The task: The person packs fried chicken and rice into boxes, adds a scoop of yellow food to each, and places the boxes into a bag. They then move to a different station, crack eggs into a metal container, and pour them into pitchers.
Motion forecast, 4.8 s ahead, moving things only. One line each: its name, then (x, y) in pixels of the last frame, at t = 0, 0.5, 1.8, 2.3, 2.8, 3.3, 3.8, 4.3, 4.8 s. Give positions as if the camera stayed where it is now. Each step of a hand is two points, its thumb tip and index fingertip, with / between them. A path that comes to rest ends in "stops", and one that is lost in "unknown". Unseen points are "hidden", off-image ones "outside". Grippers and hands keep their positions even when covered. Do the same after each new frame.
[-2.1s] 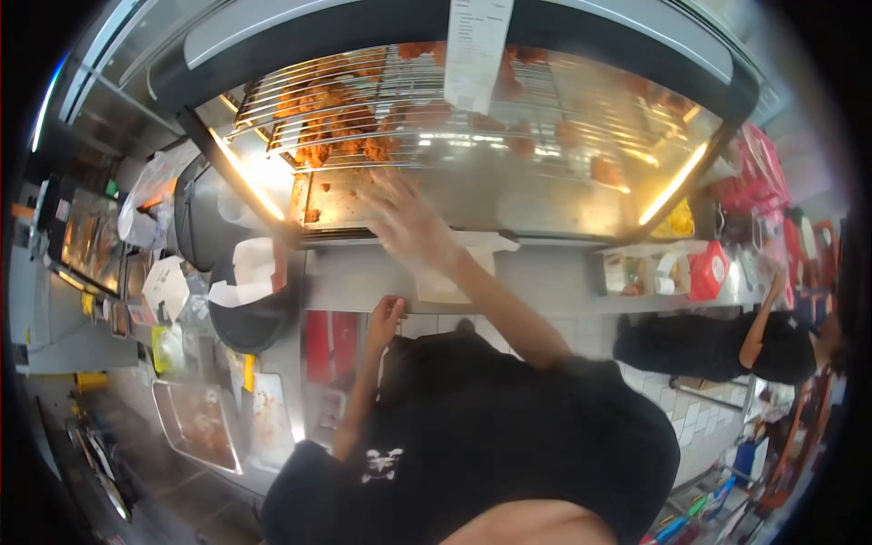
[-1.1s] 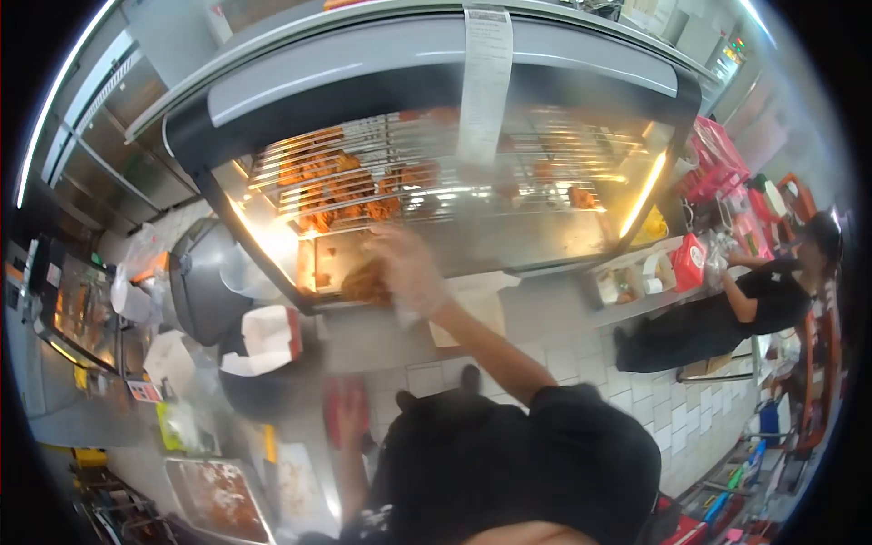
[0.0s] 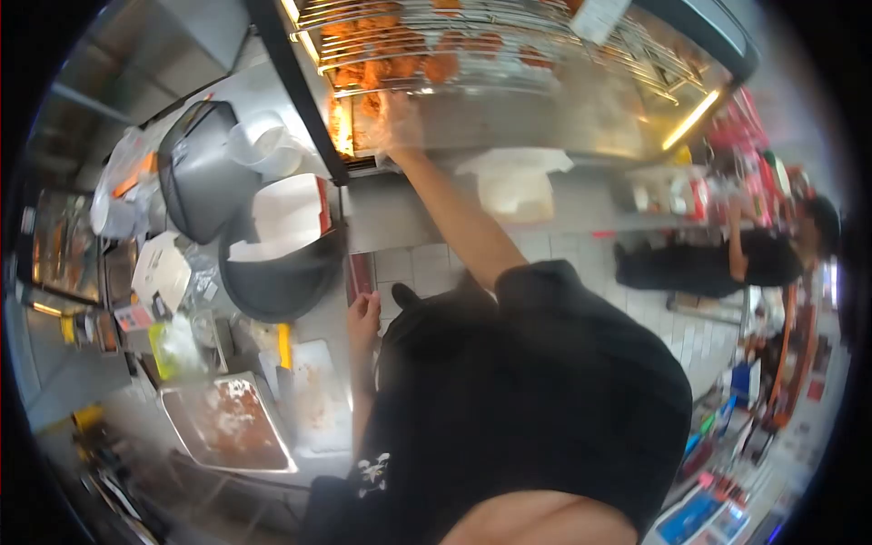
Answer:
fried chicken piece: (373, 109) (547, 197) (536, 196) stops
black scoop: hidden hidden (345, 280) (539, 192) (538, 192) (390, 237) hidden hidden hidden
left hand: (376, 292)/(379, 305) (398, 316)/(397, 318) (397, 353)/(403, 352) (405, 328)/(409, 331) (398, 330)/(400, 328) (394, 346)/(400, 345) (354, 331)/(358, 316) (380, 242)/(369, 219) (396, 190)/(394, 176)
right hand: (375, 120)/(386, 98) (543, 194)/(555, 195) (365, 293)/(356, 258) (545, 204)/(556, 186) (543, 192)/(548, 175) (406, 239)/(405, 219) (310, 263)/(313, 246) (380, 166)/(396, 157) (389, 158)/(406, 140)

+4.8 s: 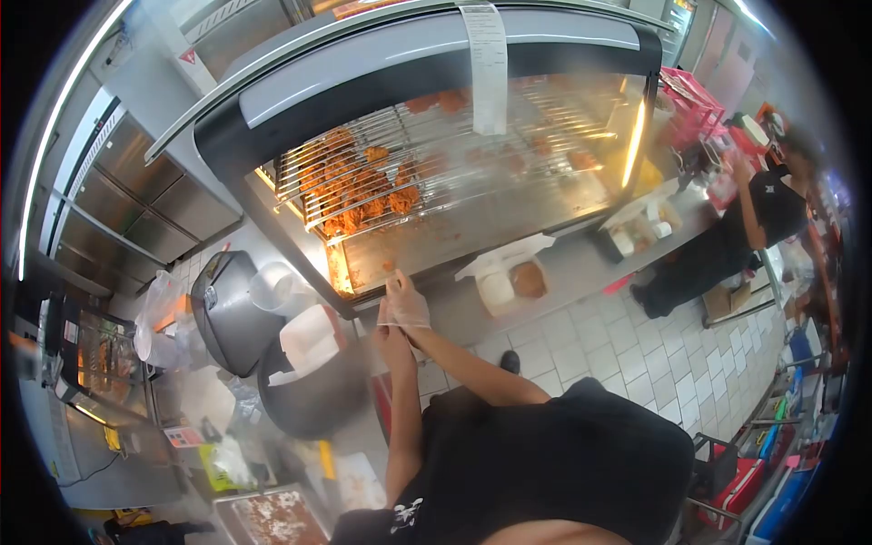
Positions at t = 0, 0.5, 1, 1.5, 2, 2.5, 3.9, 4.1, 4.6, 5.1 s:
left hand: (393, 314)/(391, 302) (426, 347)/(422, 341) (452, 342)/(441, 339) (430, 337)/(430, 327) (406, 410)/(411, 406) (315, 474)/(316, 480) (222, 447)/(213, 451) (219, 451)/(220, 453) (217, 452)/(222, 447) (296, 413)/(302, 408)
right hand: (382, 287)/(395, 268) (421, 284)/(405, 279) (459, 301)/(455, 301) (469, 338)/(457, 331) (464, 370)/(454, 359) (310, 419)/(302, 412) (362, 409)/(367, 410) (390, 405)/(394, 406) (242, 446)/(233, 424) (300, 405)/(289, 384)

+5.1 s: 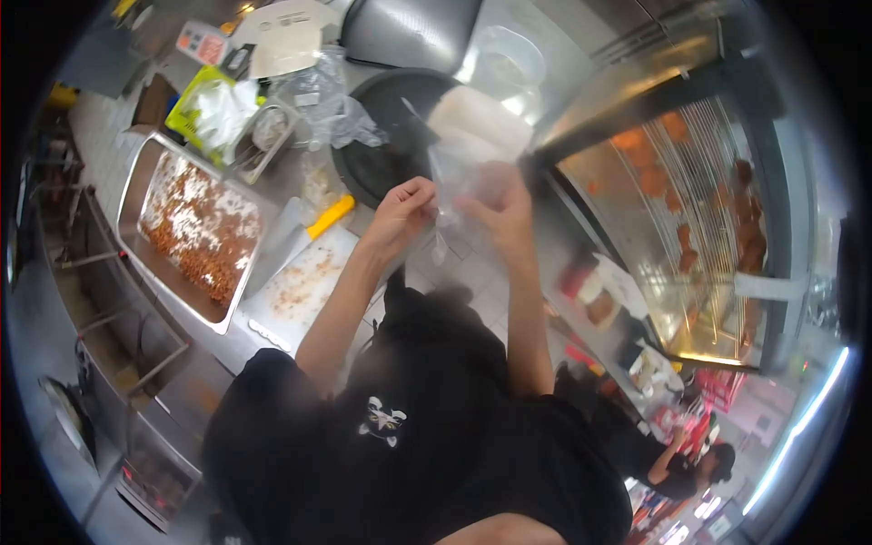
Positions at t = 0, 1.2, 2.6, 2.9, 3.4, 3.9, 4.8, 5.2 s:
paper order receipt: (770, 287) (770, 287) (770, 287) (770, 287) (770, 287) (770, 287) (709, 313) (616, 339)
left hand: (424, 186)/(432, 189) (583, 339)/(586, 340) (578, 365)/(580, 359) (566, 345)/(564, 345) (574, 312)/(578, 306) (552, 310)/(583, 303) (578, 286)/(569, 274) (589, 301)/(586, 291)
right hand: (463, 199)/(479, 170) (634, 346)/(644, 338) (609, 340)/(607, 336) (605, 341)/(605, 335) (577, 353)/(578, 348) (553, 359)/(552, 352) (722, 332)/(730, 334) (614, 345)/(626, 345)

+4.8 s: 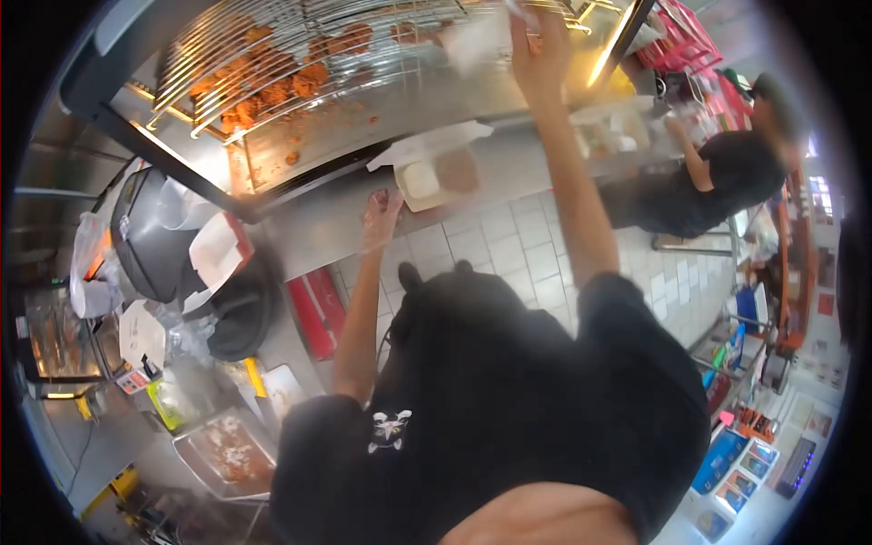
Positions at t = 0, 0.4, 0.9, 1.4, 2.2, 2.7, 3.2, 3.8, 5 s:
white and red takeout box: (435, 170) (464, 163) (494, 161) stops
paper order receipt: (484, 38) (523, 159) (539, 154) stops
translucent serving spoon: hidden hidden (584, 77) (583, 84) (577, 87) (589, 74) (578, 90) (574, 98) (574, 99)
left hand: (401, 200)/(392, 199) (434, 188)/(428, 182) (502, 151)/(484, 153) (467, 171)/(469, 180) (461, 190)/(457, 196) (466, 199)/(460, 204) (460, 206)/(457, 212) (465, 208)/(461, 212) (476, 230)/(473, 233)
right hand: (513, 25)/(523, 11) (524, 168)/(534, 152) (609, 80)/(611, 78) (604, 84)/(604, 84) (600, 90)/(599, 90) (574, 155)/(554, 173) (610, 156)/(590, 152) (595, 93)/(589, 96) (594, 92)/(592, 97)

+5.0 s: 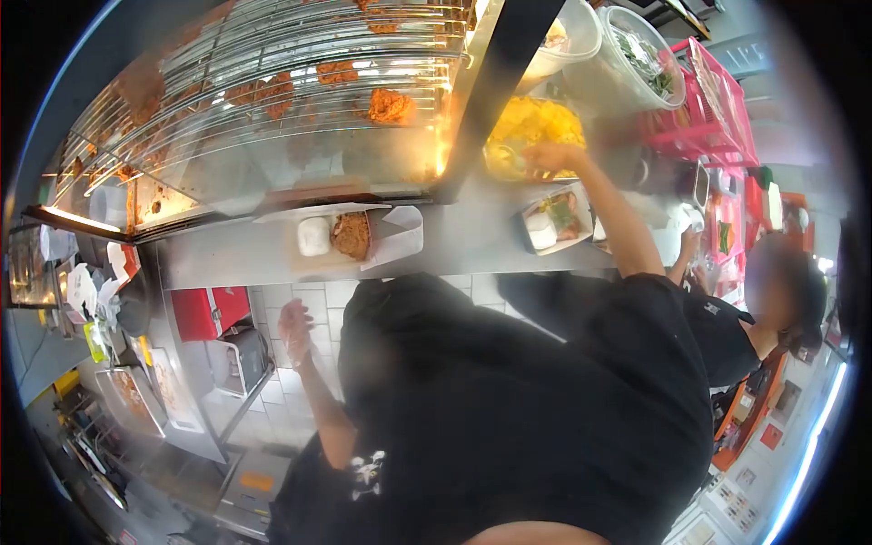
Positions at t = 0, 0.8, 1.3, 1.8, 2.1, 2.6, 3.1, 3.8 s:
white and red takeout box: (332, 236) (334, 237) (337, 230) (341, 231) (357, 241) (362, 259) (396, 243) (447, 235)
paper order receipt: (398, 233) (398, 233) (398, 233) (397, 245) (373, 252) (339, 262) (380, 252) hidden
translucent serving spoon: (511, 159) (371, 232) (429, 221) (537, 141) (537, 141) (537, 141) (537, 141) hidden
left hand: (297, 304)/(300, 302) (289, 244)/(291, 234) (296, 240)/(295, 230) (306, 238)/(306, 232) (329, 249)/(330, 240) (315, 264)/(312, 255) (360, 244)/(355, 235) (338, 324)/(329, 314)
right hand: (524, 163)/(522, 168) (370, 268)/(375, 256) (415, 260)/(420, 256) (434, 241)/(443, 232) (394, 267)/(401, 256) (481, 240)/(477, 229) (544, 85)/(543, 84) (442, 245)/(445, 219)

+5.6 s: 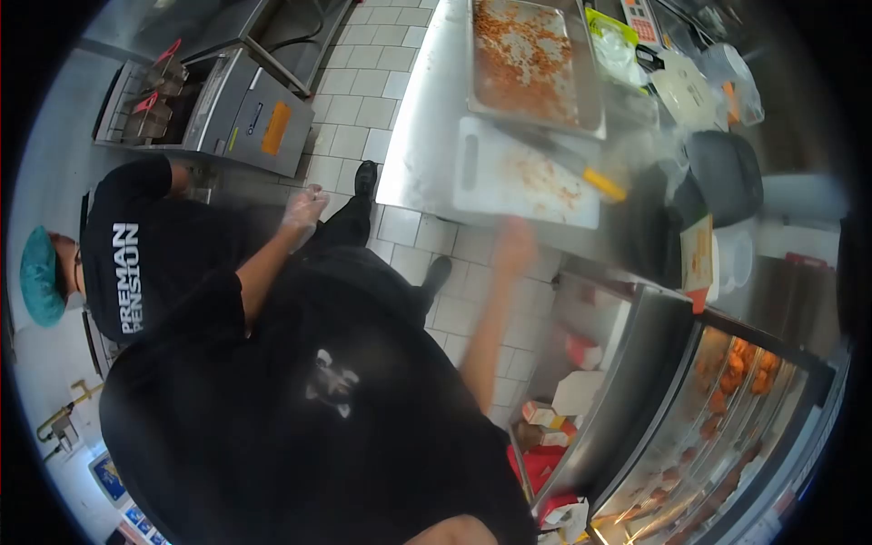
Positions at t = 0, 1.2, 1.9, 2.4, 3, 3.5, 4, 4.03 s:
left hand: (329, 202)/(322, 193) outside outside outside outside unknown

